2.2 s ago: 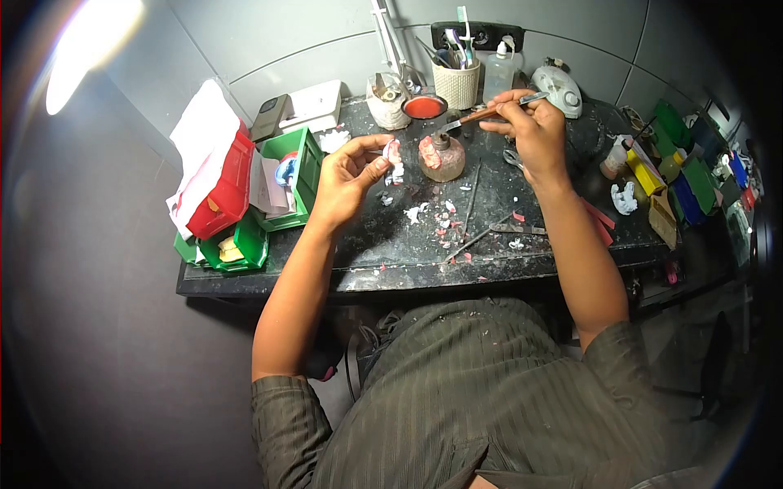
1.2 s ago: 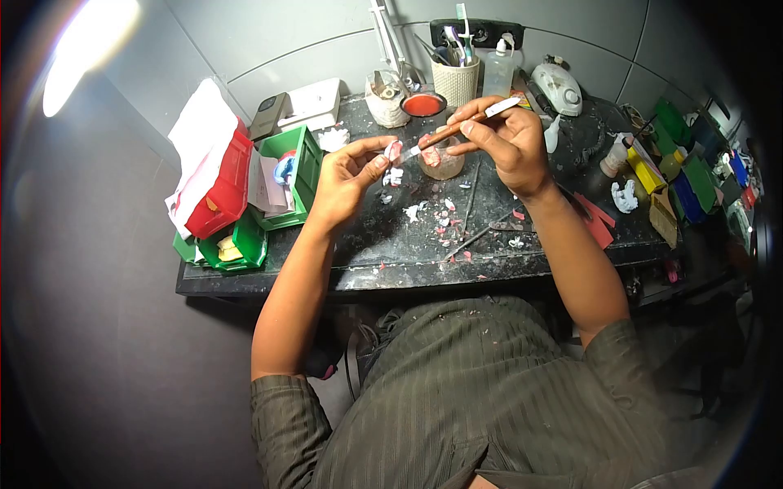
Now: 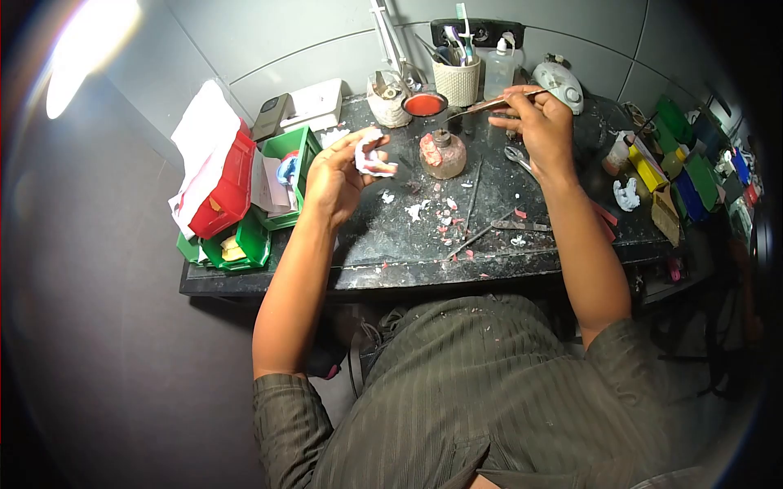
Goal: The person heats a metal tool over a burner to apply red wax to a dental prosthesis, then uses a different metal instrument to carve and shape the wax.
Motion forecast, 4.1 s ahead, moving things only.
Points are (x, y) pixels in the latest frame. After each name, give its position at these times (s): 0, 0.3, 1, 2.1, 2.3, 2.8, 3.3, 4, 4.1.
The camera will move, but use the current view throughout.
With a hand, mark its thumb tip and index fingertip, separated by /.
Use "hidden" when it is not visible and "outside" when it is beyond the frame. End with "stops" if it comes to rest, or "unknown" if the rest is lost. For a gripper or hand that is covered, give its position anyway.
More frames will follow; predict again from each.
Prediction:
white dental model with pink wax: (368, 154) (372, 155) (368, 141) (396, 135) (399, 135) (354, 129) (391, 139) (375, 131) (347, 120)
wooden-handled wax knife: (492, 105) (494, 129) hidden hidden hidden hidden hidden hidden hidden
round wax-covered spirit burner: (443, 155) (443, 155) (449, 154) (418, 175) stops
left hand: (351, 135)/(374, 132) (368, 160)/(378, 141) (355, 143)/(366, 135) (377, 146)/(392, 127) (383, 146)/(398, 126) (368, 141)/(351, 130) (373, 144)/(386, 130) (380, 145)/(375, 124) (358, 141)/(341, 120)
right hand: (512, 92)/(504, 92) (494, 113)/(492, 122) (454, 181)/(464, 145) (445, 187)/(451, 164) (446, 187)/(452, 164) (449, 181)/(457, 161) stops

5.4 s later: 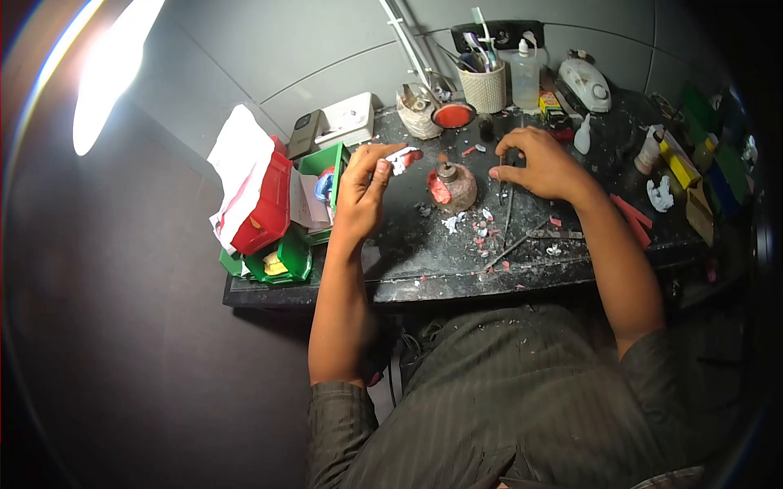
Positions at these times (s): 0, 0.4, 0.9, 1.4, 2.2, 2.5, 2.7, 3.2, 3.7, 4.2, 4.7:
white dental model with pink wax: (403, 159) (419, 156) (400, 162) (415, 154) (409, 245) (421, 292) (417, 314) (414, 266) (428, 269) (451, 280) (458, 286)
flat metal carving tool: (554, 235) (554, 235) (554, 235) (554, 235) (554, 235) (565, 239) (576, 242) (602, 152) (576, 241) (535, 290) (525, 316)
left hand: (392, 159)/(404, 149) (408, 150)/(421, 145) (380, 152)/(403, 151) (397, 138)/(414, 145) (372, 259)/(410, 217) (380, 301)/(432, 258) (365, 327)/(431, 288) (408, 288)/(425, 223) (470, 271)/(416, 255) (483, 273)/(446, 274) (475, 287)/(464, 275)
right hand: (497, 176)/(505, 157) (496, 179)/(502, 157) (497, 175)/(505, 154) (496, 178)/(503, 157) (567, 230)/(568, 204) (594, 250)/(591, 239) (595, 245)/(594, 237) (602, 180)/(597, 183) (546, 232)/(540, 222) (509, 278)/(502, 259) (490, 307)/(484, 288)

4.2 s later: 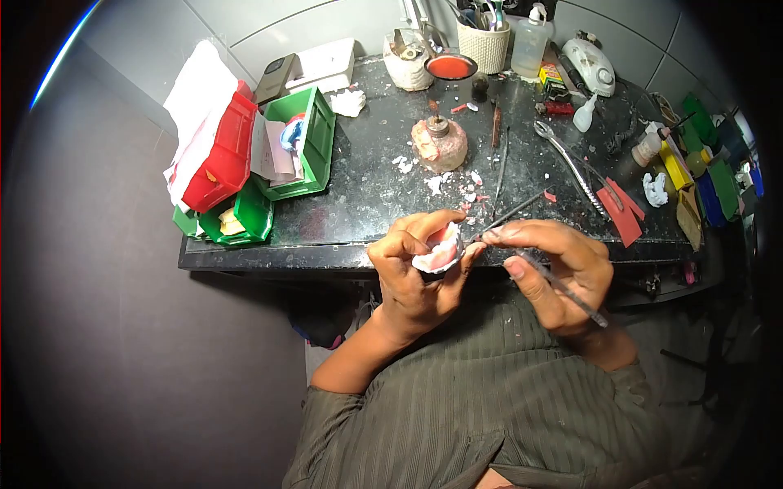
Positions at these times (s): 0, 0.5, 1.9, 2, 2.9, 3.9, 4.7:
flat metal carving tool: (544, 275) (530, 304) (538, 300) (538, 298) (545, 253) (541, 248) (547, 255)
left hand: (477, 245)/(438, 244) (464, 260)/(456, 247) (474, 278)/(437, 248) (475, 279)/(439, 248) (475, 277)/(444, 183) (469, 284)/(464, 196) (468, 275)/(453, 210)
right hand: (514, 256)/(509, 234) (490, 289)/(485, 266) (495, 283)/(490, 270) (496, 281)/(491, 268) (502, 255)/(490, 247) (506, 256)/(491, 251) (498, 246)/(497, 236)

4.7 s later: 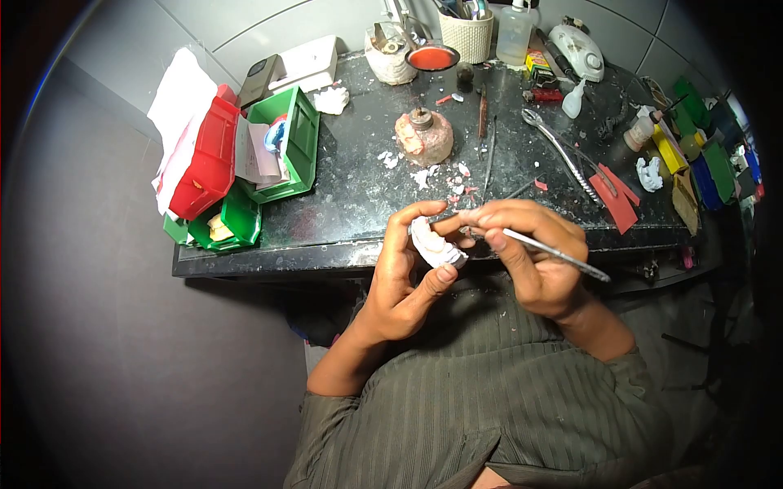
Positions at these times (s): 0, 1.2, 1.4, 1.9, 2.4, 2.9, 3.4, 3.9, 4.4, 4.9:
white dental model with pink wax: (434, 244) (438, 243) (435, 236) (428, 258) (436, 271) (436, 273) (435, 272) (440, 276) (437, 265) (436, 268)
flat metal carving tool: (538, 246) (521, 275) (546, 232) (540, 239) (540, 276) (537, 278) (536, 281) (535, 300) (538, 282) (532, 283)
left hand: (456, 270)/(438, 204) (462, 262)/(435, 209) (458, 254)/(432, 187) (467, 292)/(450, 222) (450, 300)/(457, 260) (448, 301)/(455, 261) (441, 300)/(452, 263) (432, 293)/(459, 273) (450, 290)/(459, 250) (450, 290)/(456, 254)
right hand: (486, 240)/(484, 229) (481, 255)/(479, 244) (504, 212)/(501, 203) (497, 231)/(493, 216) (481, 282)/(484, 263) (478, 282)/(482, 267) (478, 279)/(481, 267) (485, 278)/(483, 269) (481, 281)/(485, 263) (476, 283)/(480, 265)

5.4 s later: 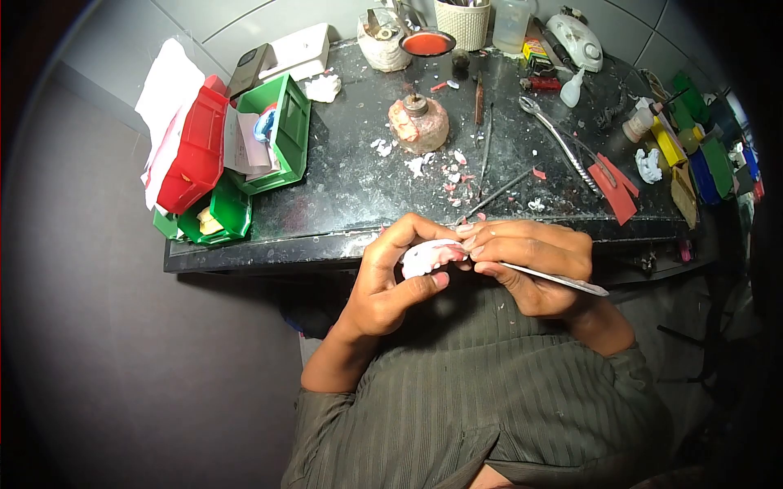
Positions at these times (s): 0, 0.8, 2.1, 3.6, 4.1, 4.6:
white dental model with pink wax: (432, 256) (431, 251) (437, 254) (431, 241) (443, 243) (443, 244)
flat metal carving tool: (536, 273) (535, 275) (544, 261) (575, 230) (528, 265) (528, 262)
left hand: (445, 281)/(451, 241) (428, 266)/(450, 243) (434, 271)/(458, 251) (433, 263)/(450, 230) (460, 266)/(440, 214) (462, 268)/(442, 215)
right hand: (482, 265)/(483, 251) (486, 262)/(486, 253) (499, 249)/(499, 235) (529, 219)/(521, 211) (483, 254)/(479, 232) (483, 253)/(480, 234)

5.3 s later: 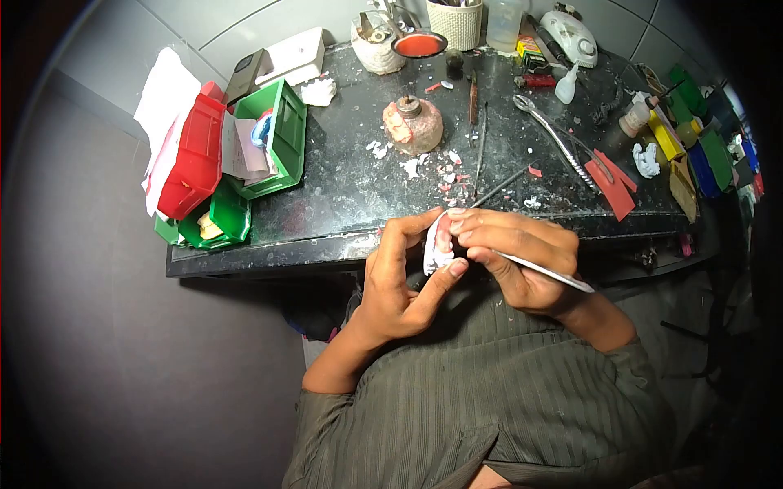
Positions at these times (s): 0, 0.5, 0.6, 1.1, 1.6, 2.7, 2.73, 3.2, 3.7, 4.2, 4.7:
white dental model with pink wax: (438, 242) (436, 243) (437, 242) (432, 251) (425, 253) (428, 249) (428, 249) (431, 246) (438, 245) (436, 242) (431, 245)
flat metal carving tool: (524, 262) (524, 270) (522, 263) (588, 219) (537, 271) (536, 268) (536, 268) (534, 270) (531, 276) (536, 261) (538, 257)
left hand: (460, 264)/(436, 216) (458, 265)/(434, 216) (460, 264)/(436, 215) (442, 278)/(446, 224) (433, 275)/(446, 230) (438, 273)/(446, 225) (438, 273)/(446, 225) (443, 267)/(443, 218) (456, 271)/(436, 218) (446, 265)/(439, 219) (433, 265)/(443, 220)
right hand: (476, 249)/(471, 234) (474, 268)/(470, 250) (473, 256)/(471, 240) (556, 242)/(541, 223) (484, 272)/(480, 249) (490, 254)/(483, 242) (490, 254)/(483, 241) (490, 251)/(484, 239) (491, 249)/(483, 236) (499, 234)/(492, 221) (488, 248)/(483, 236)

